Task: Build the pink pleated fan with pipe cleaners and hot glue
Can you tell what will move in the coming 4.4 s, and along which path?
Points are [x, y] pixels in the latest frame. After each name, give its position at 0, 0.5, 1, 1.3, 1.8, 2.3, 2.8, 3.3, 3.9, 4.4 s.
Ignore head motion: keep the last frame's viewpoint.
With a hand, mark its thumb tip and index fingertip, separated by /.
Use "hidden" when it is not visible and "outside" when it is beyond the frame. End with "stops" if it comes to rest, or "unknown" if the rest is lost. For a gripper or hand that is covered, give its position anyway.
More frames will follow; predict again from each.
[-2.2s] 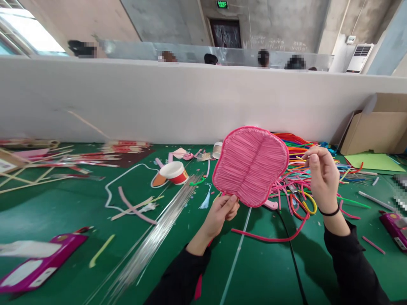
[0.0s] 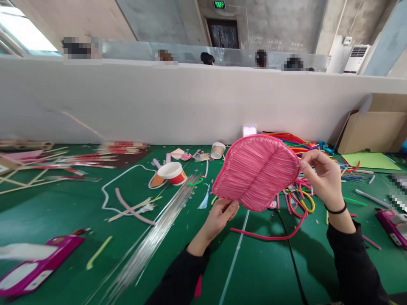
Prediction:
pink pleated fan: [258, 172] [262, 177] [264, 178] [267, 180] [269, 179] [220, 152] [222, 154] [204, 151] [216, 154] [228, 159]
pink hot glue gun: [273, 205] [273, 205] [273, 205] [273, 205] [273, 205] [273, 205] [253, 197] [260, 184] [296, 172] [276, 183]
right hand: [300, 161]/[302, 166] [297, 159]/[295, 156] [299, 159]/[297, 157] [301, 160]/[302, 158] [312, 159]/[311, 157] [291, 199]/[294, 204] [266, 205]/[267, 194] [269, 193]/[272, 182] [304, 176]/[296, 173] [273, 188]/[279, 194]

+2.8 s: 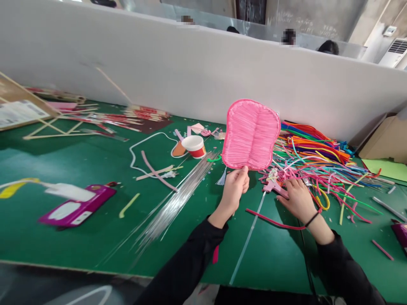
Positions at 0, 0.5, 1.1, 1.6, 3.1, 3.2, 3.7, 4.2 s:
pink pleated fan: [251, 136] [234, 130] [244, 135] [252, 142] [273, 147] [272, 147] [270, 146] [267, 142]
pink hot glue gun: [274, 184] [286, 173] [325, 168] [305, 175] [290, 188] stops
left hand: [251, 164]/[241, 182] [239, 159]/[233, 179] [247, 162]/[240, 177] [252, 166]/[253, 175] [264, 177]/[265, 186] [263, 177]/[265, 186] [263, 175]/[264, 184] [260, 174]/[263, 183]
right hand: [280, 194]/[282, 184] [286, 184]/[290, 174] [326, 174]/[316, 169] [293, 179]/[296, 186] [284, 191]/[285, 194] [284, 191]/[284, 193] [284, 191]/[285, 194] [285, 191]/[283, 189]

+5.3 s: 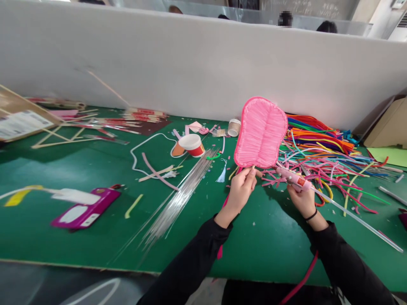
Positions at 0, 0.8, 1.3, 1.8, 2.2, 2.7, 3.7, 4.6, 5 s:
pink hot glue gun: [295, 179] [297, 176] [299, 175] [301, 175] [303, 176] [303, 184] [304, 182] stops
right hand: [289, 184]/[287, 184] [293, 182]/[290, 184] [293, 182]/[290, 178] [294, 180]/[290, 173] [294, 182]/[292, 177] [292, 185]/[294, 189] [295, 184]/[298, 189] stops

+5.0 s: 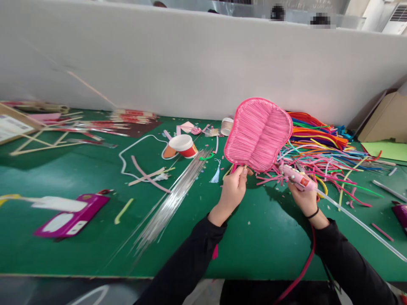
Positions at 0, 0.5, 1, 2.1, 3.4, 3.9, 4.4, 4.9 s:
pink pleated fan: [258, 135] [257, 135] [259, 135] [258, 135] [214, 122] [216, 124] [226, 125] [249, 128]
pink hot glue gun: [299, 178] [297, 180] [299, 179] [297, 180] [283, 171] [261, 166] [261, 171] [261, 171]
long dark pink pipe cleaner: [311, 256] [311, 256] [311, 256] [311, 256] [311, 256] [311, 256] [314, 249] [327, 225]
left hand: [246, 170]/[252, 176] [245, 169]/[250, 175] [246, 169]/[251, 176] [246, 169]/[251, 176] [223, 156]/[231, 163] [223, 155]/[231, 164] [230, 157]/[237, 165] [246, 163]/[245, 173]
right hand: [290, 181]/[292, 185] [289, 182]/[292, 186] [290, 181]/[293, 186] [288, 181]/[292, 186] [286, 176]/[289, 173] [266, 173]/[268, 164] [306, 203]/[313, 211] [338, 180]/[339, 183]

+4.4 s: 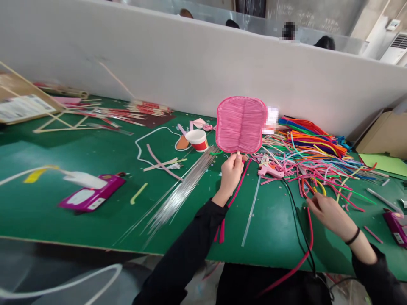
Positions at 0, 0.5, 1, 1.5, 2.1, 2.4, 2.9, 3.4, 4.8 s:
pink pleated fan: [241, 125] [262, 129] [274, 137] [275, 141] [278, 143] [276, 145] [264, 138] [266, 136] [268, 138]
long dark pink pipe cleaner: [311, 244] [324, 221] [296, 185] [304, 174] [306, 175] [305, 175] [309, 183] [315, 179] [312, 151]
left hand: [241, 154]/[246, 162] [256, 160]/[254, 169] [266, 167]/[264, 176] [268, 168]/[267, 180] [270, 168]/[264, 184] [268, 168]/[263, 185] [260, 161]/[257, 178] [261, 163]/[258, 180] [263, 164]/[258, 182]
right hand: [305, 203]/[312, 210] [336, 182]/[337, 186] [282, 191]/[276, 183] [286, 188]/[281, 179] [284, 188]/[277, 179] [282, 188]/[275, 181] [302, 185]/[299, 195] [308, 176]/[302, 181] [292, 150]/[290, 155]

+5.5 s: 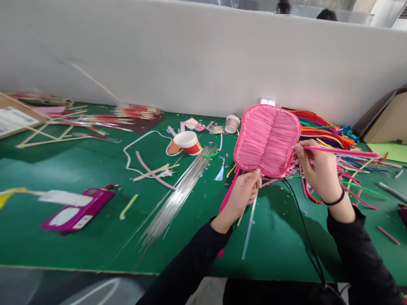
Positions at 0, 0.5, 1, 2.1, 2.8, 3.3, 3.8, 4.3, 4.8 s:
pink pleated fan: [267, 141] [268, 140] [271, 147] [273, 148] [273, 147] [274, 147] [272, 148] [272, 147] [269, 146]
long dark pink pipe cleaner: [310, 148] [306, 149] [303, 146] [299, 148] [299, 147] [299, 147] [298, 148] [295, 149] [289, 151]
right hand: [296, 145]/[294, 152] [294, 147]/[291, 154] [295, 147]/[293, 153] [293, 149]/[293, 154] [293, 148]/[294, 153] [294, 148]/[295, 155] [293, 149]/[293, 153] [293, 151]/[291, 146] [291, 153]/[289, 147]

